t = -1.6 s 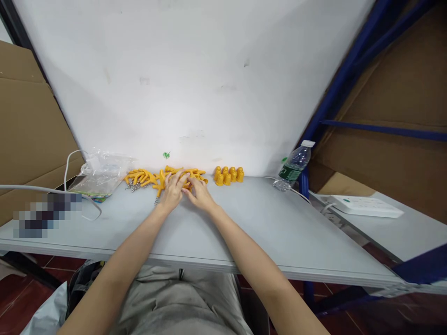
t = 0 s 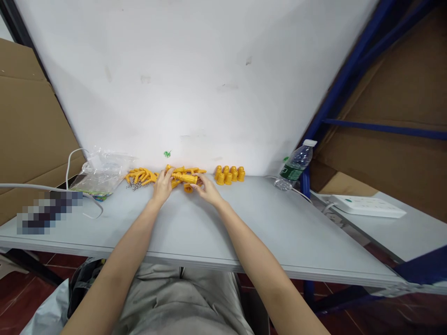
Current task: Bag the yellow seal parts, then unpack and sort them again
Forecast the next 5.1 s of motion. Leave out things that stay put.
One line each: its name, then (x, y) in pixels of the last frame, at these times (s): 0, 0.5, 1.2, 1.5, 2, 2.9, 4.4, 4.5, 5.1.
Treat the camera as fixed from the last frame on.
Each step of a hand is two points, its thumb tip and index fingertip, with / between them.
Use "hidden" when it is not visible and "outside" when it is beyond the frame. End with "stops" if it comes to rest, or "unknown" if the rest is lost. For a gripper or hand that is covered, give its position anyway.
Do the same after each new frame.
yellow flared sleeve: (191, 179) (191, 180) (191, 181) (204, 177) (242, 178) (239, 181) (236, 179) stops
yellow pin with spring: (177, 176) (180, 177) (180, 177) (165, 170) (159, 171) (155, 183) hidden hidden hidden
left hand: (170, 177)/(175, 168) (174, 179)/(181, 173) (175, 179)/(180, 172) (165, 179)/(171, 171) (160, 176)/(161, 170) (157, 180)/(155, 174) (157, 186)/(160, 179) (160, 183)/(163, 178) (173, 179)/(171, 172)
right hand: (191, 183)/(190, 175) (191, 184)/(190, 177) (191, 184)/(189, 180) (203, 180)/(199, 176) (238, 179)/(241, 174) (235, 187)/(233, 185) (233, 181)/(230, 181) (233, 181)/(230, 180) (218, 177)/(214, 175)

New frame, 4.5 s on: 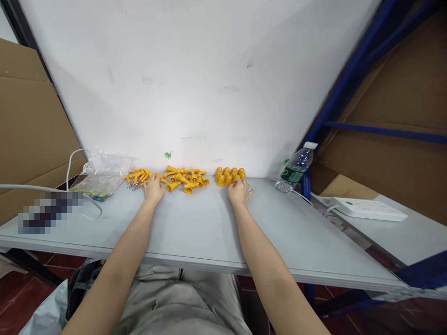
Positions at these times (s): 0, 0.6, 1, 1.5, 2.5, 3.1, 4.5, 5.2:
yellow flared sleeve: (172, 187) (170, 180) (184, 179) (188, 179) (191, 182) (191, 184) (245, 182) (243, 180)
yellow pin with spring: hidden hidden hidden (177, 177) (177, 181) (181, 182) hidden (153, 177)
left hand: (161, 184)/(163, 179) (173, 180)/(172, 173) (178, 183)/(184, 171) (176, 181)/(182, 175) (171, 183)/(177, 175) (179, 185)/(184, 180) unknown
right hand: (234, 183)/(230, 182) (219, 178)/(215, 176) (189, 184)/(187, 177) (189, 184)/(191, 178) (194, 187)/(192, 178) (197, 185)/(191, 182) (244, 186)/(247, 184) (242, 182)/(239, 178)

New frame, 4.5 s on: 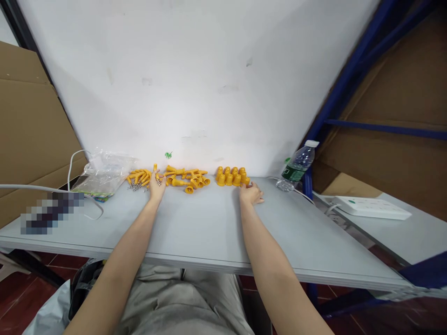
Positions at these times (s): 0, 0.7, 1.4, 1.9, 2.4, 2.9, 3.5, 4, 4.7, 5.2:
yellow flared sleeve: hidden (197, 185) (195, 184) (195, 187) (192, 179) (178, 167) (192, 178) (189, 180) (189, 179) (191, 184)
right hand: (245, 186)/(248, 183) (243, 181)/(240, 178) (194, 186)/(194, 179) (193, 190)/(193, 188) (194, 185)/(192, 183) (186, 189)/(183, 189) (196, 182)/(195, 175) (192, 185)/(193, 179) (191, 183)/(192, 178) (192, 187)/(189, 180)

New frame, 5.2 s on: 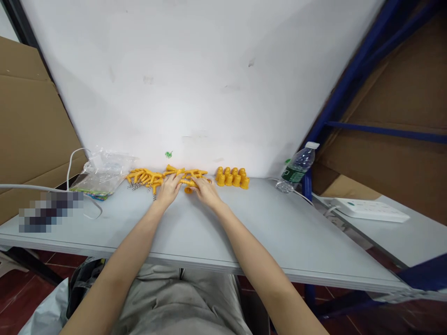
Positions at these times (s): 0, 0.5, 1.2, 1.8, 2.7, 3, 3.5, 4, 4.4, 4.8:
yellow flared sleeve: (191, 183) (191, 183) (191, 187) (191, 184) (190, 187) (190, 187) (191, 185) (191, 185) (190, 187) (200, 181)
left hand: (179, 183)/(184, 175) (180, 184)/(185, 177) (186, 191)/(186, 187) (180, 185)/(184, 181) (185, 189)/(182, 184) (182, 189)/(183, 185) (180, 186)/(187, 181) (180, 186)/(186, 182) (183, 188)/(182, 183) (184, 188)/(181, 185)
right hand: (192, 186)/(189, 180) (193, 185)/(191, 183) (196, 184)/(193, 186) (194, 186)/(192, 184) (195, 187)/(192, 187) (194, 189)/(192, 187) (195, 186)/(190, 183) (195, 186)/(191, 184) (194, 187)/(192, 186) (202, 183)/(199, 182)

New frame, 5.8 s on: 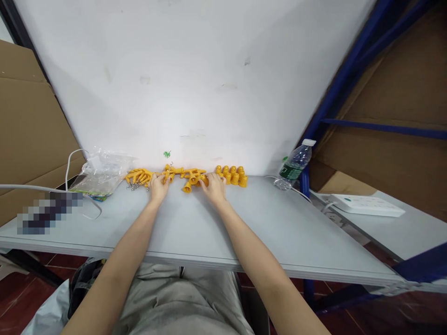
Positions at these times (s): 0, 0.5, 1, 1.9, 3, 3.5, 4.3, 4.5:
yellow flared sleeve: (203, 178) (221, 180) (223, 182) (223, 180) (219, 178) hidden hidden hidden
yellow pin with spring: (166, 175) (161, 178) (158, 177) (154, 175) hidden hidden hidden hidden
yellow flared sleeve with pin: hidden (170, 169) (170, 169) (170, 169) (170, 169) (170, 169) (171, 169) (178, 164)
left hand: (168, 177)/(167, 178) (165, 178)/(166, 176) (163, 174)/(163, 175) (155, 185)/(157, 176) (159, 182)/(161, 177) (173, 174)/(176, 173) (180, 174)/(181, 172) (178, 167)/(179, 165)
right hand: (202, 179)/(203, 177) (218, 180)/(219, 179) (219, 182)/(222, 176) (220, 179)/(223, 175) (215, 179)/(215, 171) (206, 183)/(200, 182) stops

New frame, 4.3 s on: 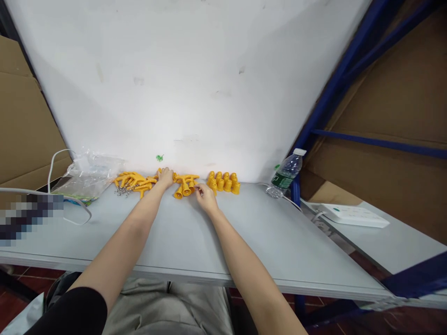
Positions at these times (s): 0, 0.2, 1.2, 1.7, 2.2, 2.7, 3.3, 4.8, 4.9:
yellow flared sleeve with pin: (163, 173) (170, 168) (178, 185) stops
left hand: (173, 178)/(174, 177) (171, 171)/(172, 169) (175, 189)/(182, 184) (163, 186)/(166, 178) (169, 187)/(172, 181) stops
right hand: (197, 189)/(191, 187) (197, 188)/(192, 187) (178, 191)/(179, 184) (181, 190)/(182, 182) (184, 188)/(183, 181) (185, 189)/(181, 183) (189, 188)/(184, 186) (185, 190)/(181, 186) (186, 190)/(181, 186)

